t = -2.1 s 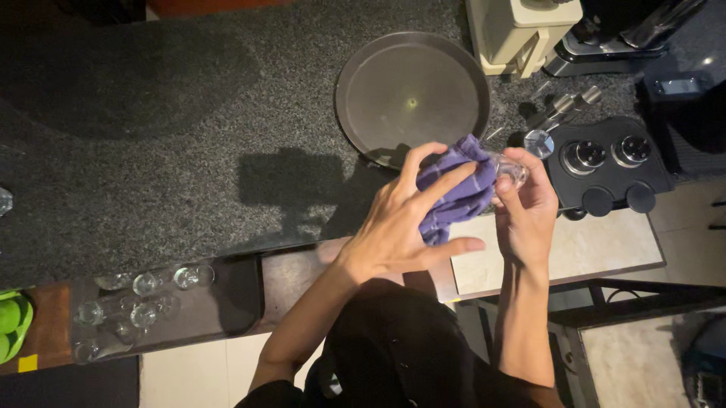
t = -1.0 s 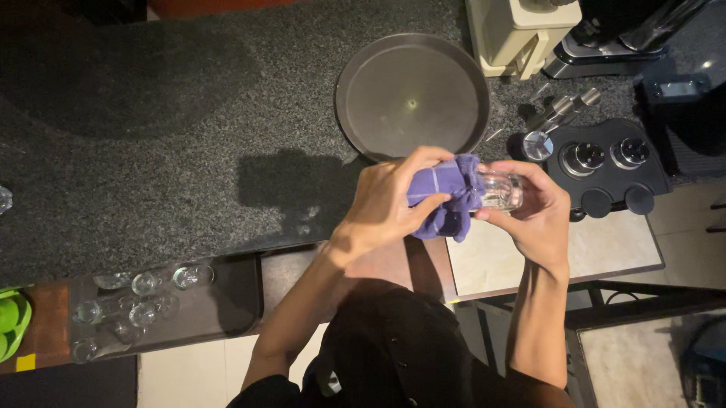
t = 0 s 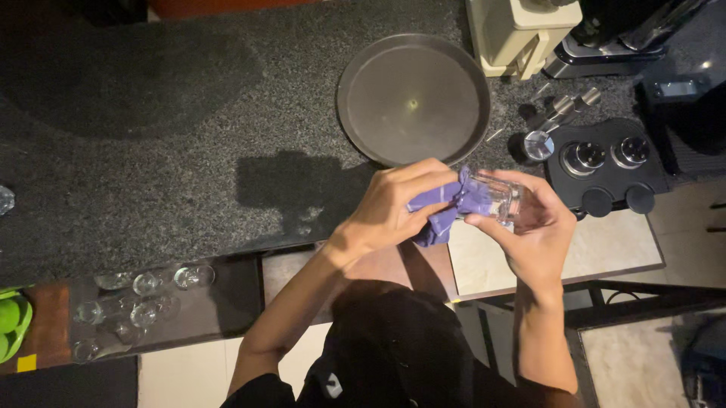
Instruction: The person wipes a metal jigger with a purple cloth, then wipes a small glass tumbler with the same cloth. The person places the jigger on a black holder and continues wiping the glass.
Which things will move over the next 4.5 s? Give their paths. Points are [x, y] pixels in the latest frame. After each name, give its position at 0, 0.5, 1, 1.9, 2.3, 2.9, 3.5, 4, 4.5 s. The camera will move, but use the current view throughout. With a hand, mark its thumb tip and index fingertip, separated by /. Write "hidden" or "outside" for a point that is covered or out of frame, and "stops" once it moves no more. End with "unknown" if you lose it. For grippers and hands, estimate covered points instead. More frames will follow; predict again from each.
purple striped cloth: [445, 204] [440, 216] [431, 215] [440, 220] [444, 217] [434, 217] [433, 221] [439, 227] [439, 227]
small clear glass tumbler: [492, 201] [496, 211] [484, 212] [490, 211] [492, 204] [484, 210] [484, 209] [490, 214] [486, 215]
left hand: [451, 203]/[460, 176] [449, 222]/[463, 196] [451, 215]/[454, 190] [454, 218]/[458, 194] [455, 217]/[461, 194] [447, 212]/[449, 189] [451, 222]/[459, 198] [461, 237]/[471, 213] [454, 230]/[465, 211]
right hand: [469, 217]/[496, 174] [471, 231]/[482, 184] [467, 237]/[491, 191] [466, 237]/[490, 191] [486, 212]/[468, 192] [462, 238]/[488, 193] [479, 221]/[475, 193] [495, 222]/[473, 199] [490, 200]/[465, 208]

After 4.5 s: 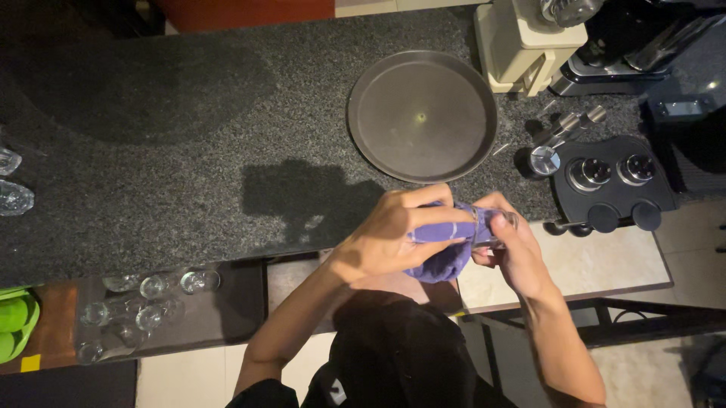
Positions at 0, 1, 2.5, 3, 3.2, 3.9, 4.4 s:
purple striped cloth: [447, 237] [450, 242] [451, 213] [455, 209] [451, 209] [452, 190] [471, 185]
small clear glass tumbler: [492, 227] [499, 228] [498, 198] [501, 188] [499, 196] [478, 212] [502, 216]
left hand: [462, 240]/[473, 222] [468, 246]/[478, 220] [456, 217]/[446, 184] [444, 211]/[448, 178] [444, 214]/[449, 176] [443, 203]/[444, 173] [457, 218]/[445, 162]
right hand: [497, 212]/[472, 220] [506, 229]/[482, 217] [491, 211]/[505, 176] [498, 199]/[507, 166] [500, 209]/[500, 173] [453, 230]/[507, 193] [481, 238]/[527, 195]

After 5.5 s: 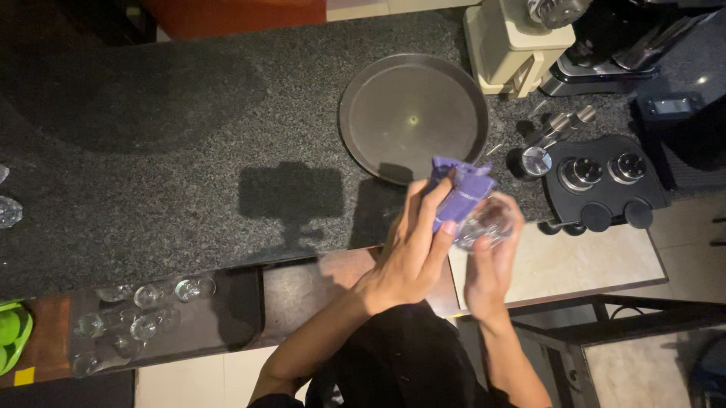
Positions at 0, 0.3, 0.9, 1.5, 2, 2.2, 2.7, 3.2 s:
purple striped cloth: [459, 193] [444, 190] [435, 208] [451, 232] [451, 223] [451, 202] [458, 195] [455, 190]
small clear glass tumbler: [484, 224] [464, 226] [474, 222] [496, 220] [495, 221] [486, 230] [480, 236] [477, 229]
left hand: [449, 223]/[446, 177] [431, 211]/[428, 172] [426, 213]/[427, 178] [450, 234]/[454, 196] [448, 226]/[454, 196] [444, 219]/[437, 182] [445, 227]/[445, 187] [447, 225]/[446, 178]
right hand: [484, 239]/[496, 196] [448, 245]/[473, 200] [458, 238]/[498, 197] [477, 236]/[524, 206] [478, 234]/[528, 203] [469, 240]/[515, 210] [458, 248]/[501, 216] [463, 239]/[488, 205]

